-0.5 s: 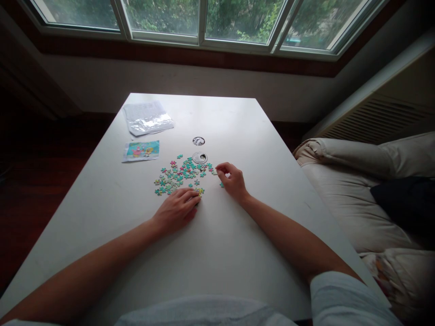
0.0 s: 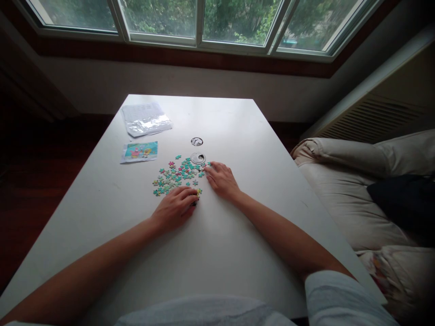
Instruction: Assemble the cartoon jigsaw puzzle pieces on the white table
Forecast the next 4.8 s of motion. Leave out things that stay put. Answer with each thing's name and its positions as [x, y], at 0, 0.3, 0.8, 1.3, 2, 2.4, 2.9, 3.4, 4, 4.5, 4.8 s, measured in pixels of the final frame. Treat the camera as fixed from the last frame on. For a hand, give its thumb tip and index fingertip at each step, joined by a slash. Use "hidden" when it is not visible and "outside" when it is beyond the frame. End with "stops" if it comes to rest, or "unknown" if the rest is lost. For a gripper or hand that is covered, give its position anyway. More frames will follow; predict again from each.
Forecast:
left hand: [193, 206]/[200, 201] [192, 206]/[199, 199] [189, 202]/[195, 193] [185, 197]/[192, 188] [188, 197]/[192, 186] [188, 197]/[193, 186] [189, 197]/[193, 186] [189, 197]/[193, 186] [188, 197]/[193, 185] [188, 199]/[194, 189] [194, 209]/[203, 203]
right hand: [208, 177]/[204, 169] [207, 179]/[203, 170] [213, 177]/[208, 176] [212, 181]/[210, 177] [203, 198]/[203, 193] [198, 199]/[198, 194] [198, 198]/[196, 194] [197, 202]/[196, 204] [197, 204]/[196, 206] [219, 172]/[219, 174] [213, 178]/[211, 178]

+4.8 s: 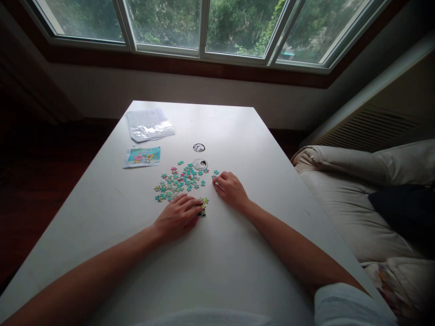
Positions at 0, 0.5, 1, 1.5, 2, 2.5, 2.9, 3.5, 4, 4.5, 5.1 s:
assembled yellow cartoon puzzle section: [203, 206] [206, 208] [208, 210] stops
teal puzzle piece: hidden hidden [177, 209] [177, 209] [177, 209] [177, 209] [185, 210] [186, 211] [186, 211] [186, 211] hidden
left hand: [196, 216]/[205, 210] [200, 225]/[210, 217] [203, 241]/[213, 217] [204, 243]/[215, 219] [155, 200]/[155, 199] [173, 205]/[168, 207] [178, 207]/[174, 208] [177, 207]/[177, 208] [177, 211]/[180, 212] [190, 201]/[189, 198] [192, 200]/[191, 201]
right hand: [215, 185]/[214, 184] [213, 185]/[212, 182] [215, 181]/[216, 176] [216, 179]/[215, 178] [217, 180]/[215, 179] [217, 180]/[215, 180] [218, 181]/[216, 181] [217, 181]/[216, 182] [217, 181]/[215, 182] [207, 192]/[206, 194] [197, 201]/[199, 202]

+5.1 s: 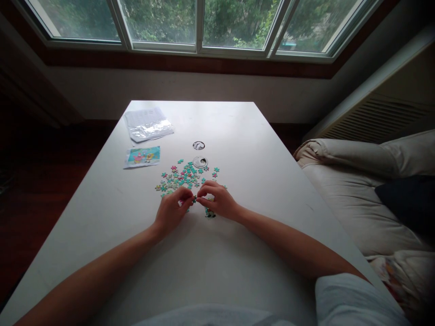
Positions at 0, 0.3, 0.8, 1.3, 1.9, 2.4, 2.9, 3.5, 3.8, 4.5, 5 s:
assembled yellow cartoon puzzle section: [209, 212] [209, 212] [207, 202] [204, 196] stops
yellow-green puzzle piece: [194, 199] [197, 199] [216, 197] [208, 193] [208, 194] [206, 193] [206, 192] hidden hidden hidden hidden
left hand: [192, 199]/[191, 199] [192, 199]/[192, 197] [202, 225]/[210, 212] [198, 219]/[206, 206] [197, 218]/[206, 206] [197, 218]/[205, 206] [195, 216]/[203, 205] [197, 211]/[203, 201] [197, 210]/[204, 201] stops
right hand: [197, 200]/[199, 200] [200, 198]/[202, 199] [218, 197]/[220, 198] [211, 195]/[212, 197] [211, 196]/[210, 195] [208, 199]/[207, 196] [209, 194]/[209, 196] [208, 199]/[208, 200] stops

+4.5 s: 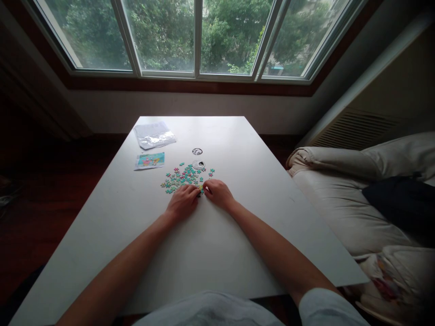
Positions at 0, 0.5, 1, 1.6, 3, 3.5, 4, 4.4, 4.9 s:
turquoise puzzle piece: hidden hidden hidden hidden hidden hidden hidden [185, 185] [196, 186]
left hand: [196, 198]/[202, 193] [197, 199]/[204, 192] [197, 199]/[204, 192] [170, 181]/[173, 179] [169, 185]/[172, 182] [172, 187]/[173, 185] [173, 190]/[173, 188] [185, 187]/[187, 186] [195, 190]/[193, 190]

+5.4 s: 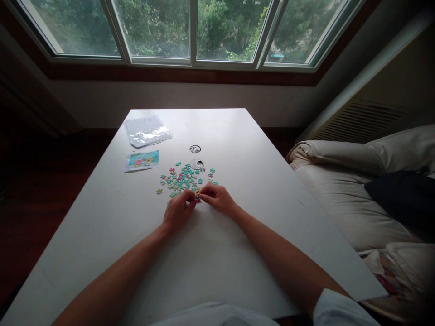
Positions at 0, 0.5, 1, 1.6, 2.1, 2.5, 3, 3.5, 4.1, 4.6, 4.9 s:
left hand: [196, 201]/[194, 200] [199, 209]/[204, 208] [199, 211]/[204, 206] stops
right hand: [200, 196]/[201, 196] [208, 189]/[209, 193] [209, 190]/[212, 195] [207, 191]/[212, 194] [206, 192]/[212, 194] [207, 192]/[212, 194] [206, 192]/[211, 194] [206, 193]/[211, 194] [207, 192]/[210, 193] stops

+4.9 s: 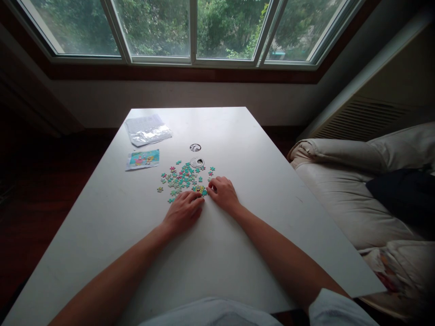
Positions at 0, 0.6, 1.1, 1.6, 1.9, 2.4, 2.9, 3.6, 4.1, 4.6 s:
left hand: [199, 209]/[206, 203] [201, 209]/[206, 206] [201, 210]/[207, 205] [196, 203]/[201, 200] [168, 190]/[176, 186] [176, 192]/[183, 192] [185, 196]/[191, 190] [188, 199]/[195, 192] [186, 196]/[191, 187] [156, 189]/[159, 186]
right hand: [209, 188]/[211, 190] [212, 184]/[213, 188] [214, 182]/[216, 186] [219, 178]/[219, 182] [228, 174]/[225, 174] [225, 175]/[222, 175] [223, 175]/[220, 176] stops

